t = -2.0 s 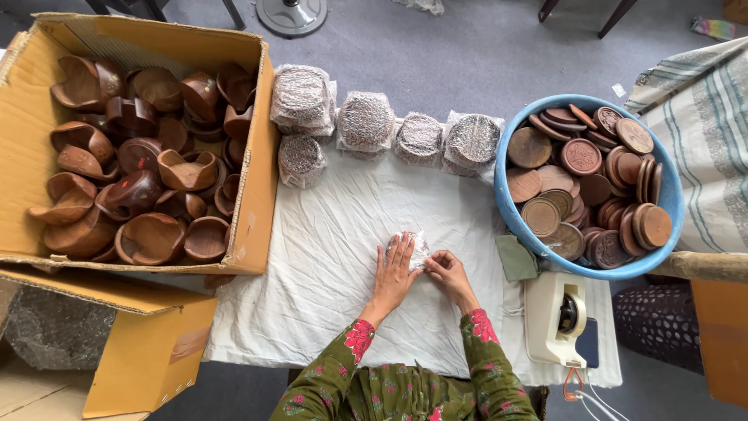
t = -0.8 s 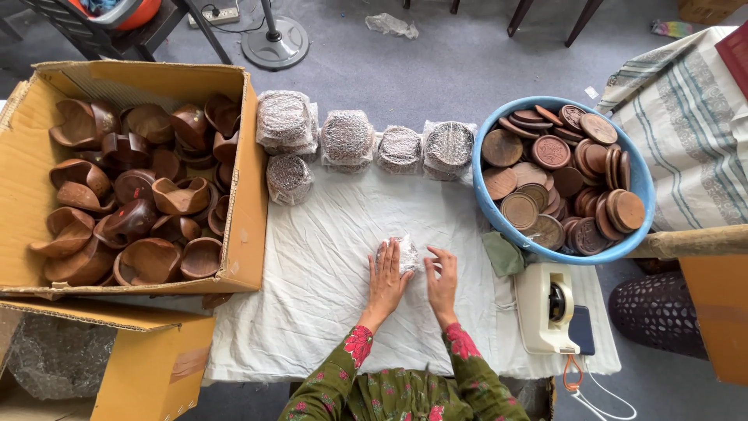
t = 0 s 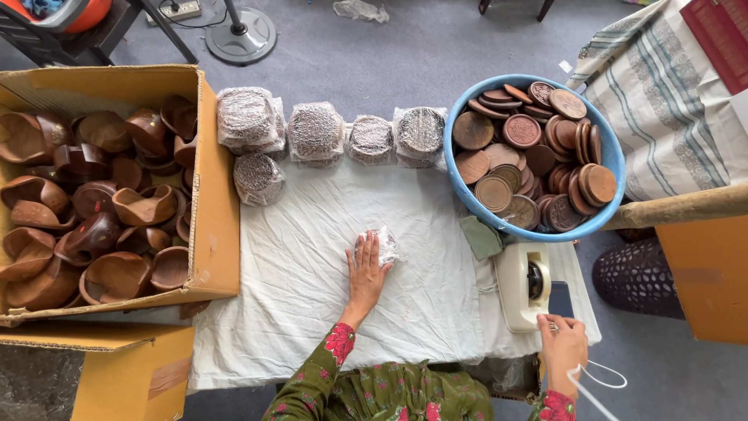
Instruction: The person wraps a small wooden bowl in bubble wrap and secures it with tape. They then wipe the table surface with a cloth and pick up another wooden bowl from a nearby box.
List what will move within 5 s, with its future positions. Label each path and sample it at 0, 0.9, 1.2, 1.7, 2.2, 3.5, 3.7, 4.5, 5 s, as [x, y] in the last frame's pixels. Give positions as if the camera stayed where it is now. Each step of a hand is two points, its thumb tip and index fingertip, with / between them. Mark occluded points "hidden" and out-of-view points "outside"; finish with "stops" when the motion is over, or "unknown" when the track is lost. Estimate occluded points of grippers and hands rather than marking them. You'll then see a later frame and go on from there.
strip of clear tape: hidden hidden hidden hidden [545, 333] [383, 232] [381, 233] [384, 235] hidden
right hand: [542, 316]/[549, 317] [567, 313]/[565, 311] [555, 325]/[570, 321] [556, 342]/[567, 348] [542, 336]/[548, 329] [379, 242]/[387, 227] [385, 238]/[385, 227] [384, 240]/[397, 231] [392, 238]/[397, 236]

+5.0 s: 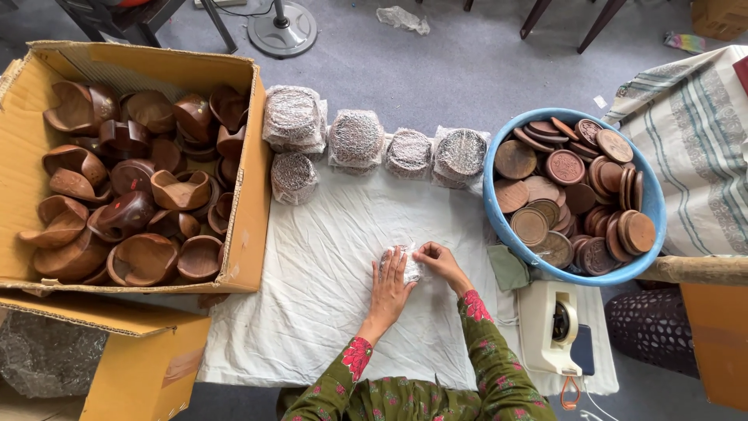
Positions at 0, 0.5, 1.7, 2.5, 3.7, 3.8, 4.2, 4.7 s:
bubble-wrapped small bowl: [402, 264] [404, 263] [396, 255] [397, 269] [396, 265] [396, 264] [379, 251] [301, 164]
left hand: [416, 284]/[405, 253] [418, 283]/[403, 250] [398, 280]/[409, 266] [392, 275]/[375, 254] [414, 283]/[380, 237] [416, 291]/[386, 238] [395, 271]/[369, 232] [327, 173]/[281, 150]
right hand: [414, 254]/[419, 253] [422, 247]/[422, 242] [430, 283]/[416, 278] [410, 277]/[418, 257] [432, 287]/[448, 268] stops

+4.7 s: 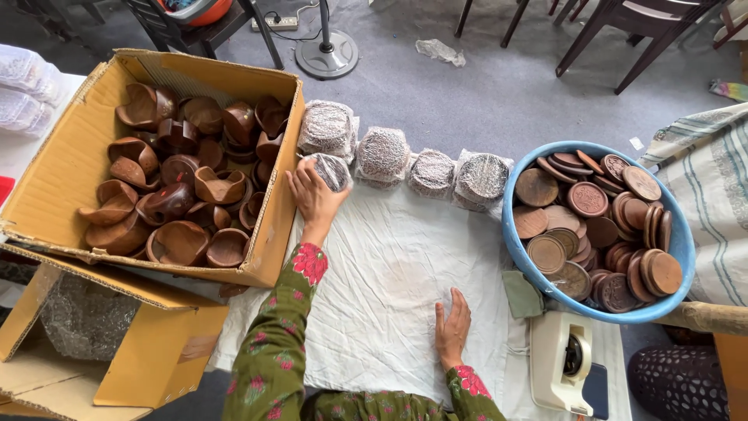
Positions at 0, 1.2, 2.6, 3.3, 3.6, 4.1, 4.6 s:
green wiping cloth: [522, 294] [522, 294] [517, 288] [417, 296] [416, 295] [430, 293] [413, 305]
left hand: [350, 184]/[311, 158] [341, 191]/[328, 170] [394, 309]/[382, 285] [388, 291]/[380, 275] [408, 299]/[397, 278] [407, 290]/[397, 265] [370, 333]/[362, 314]
right hand: [439, 303]/[455, 288] [434, 303]/[451, 288] [504, 291]/[518, 278] [432, 290]/[425, 284] [440, 288]/[419, 284] [443, 297]/[442, 288] [395, 318]/[399, 291]

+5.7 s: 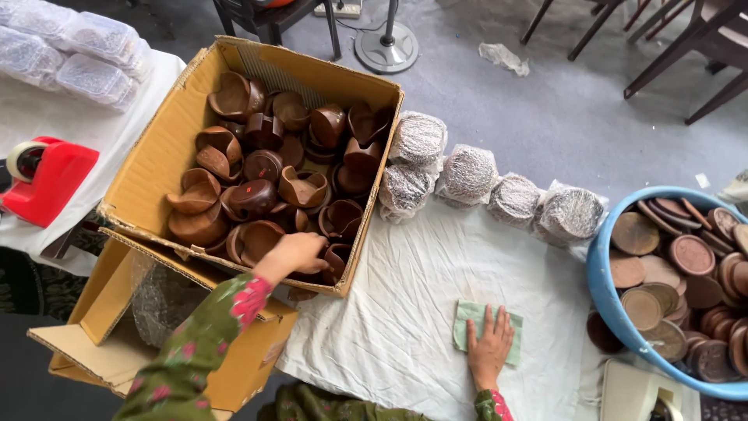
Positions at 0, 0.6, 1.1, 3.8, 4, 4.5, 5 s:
green wiping cloth: [487, 331] [487, 331] [487, 331] [487, 331] [487, 331] [492, 338] [520, 324]
small round wooden bowl: [307, 260] [318, 261] [313, 254] [463, 335] [458, 327] [476, 307] [480, 308]
left hand: [326, 267]/[319, 246] [339, 281]/[337, 240] [322, 271]/[347, 250] [463, 346]/[452, 336] [454, 341]/[436, 328] [472, 317]/[453, 294] [473, 335]/[458, 295]
right hand: [469, 321]/[490, 305] [472, 320]/[492, 305] [472, 319]/[491, 304] outside [518, 399]/[519, 388] [499, 357]/[495, 347] [540, 332]/[536, 319]

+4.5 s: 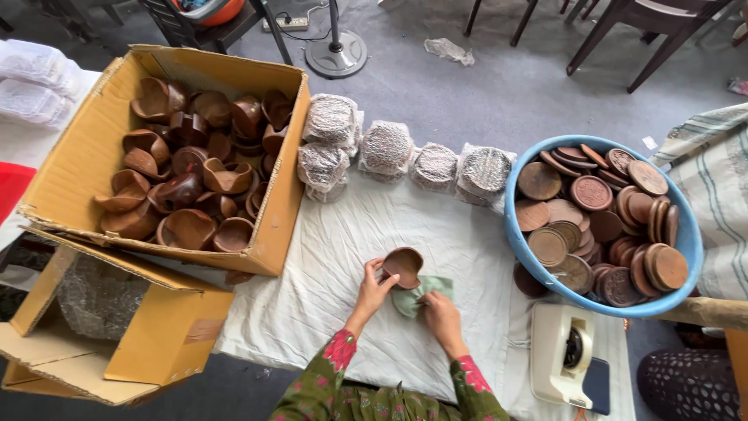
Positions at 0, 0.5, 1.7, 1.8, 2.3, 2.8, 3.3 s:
green wiping cloth: [422, 295] [436, 273] [393, 268] [393, 274] [389, 278] [394, 271] [394, 278]
small round wooden bowl: [402, 267] [399, 263] [390, 268] [391, 274] [390, 276] [392, 268] [391, 266]
left hand: [396, 275]/[380, 257] [395, 290]/[375, 253] [392, 292]/[367, 252] [398, 301]/[372, 252] [398, 301]/[379, 254] [401, 289]/[382, 248] [395, 290]/[379, 247]
right hand: [425, 309]/[420, 301] [447, 274]/[443, 263] [397, 272]/[390, 266] [396, 279]/[389, 277] [391, 285]/[381, 276] [398, 275]/[386, 267] [402, 273]/[402, 272]

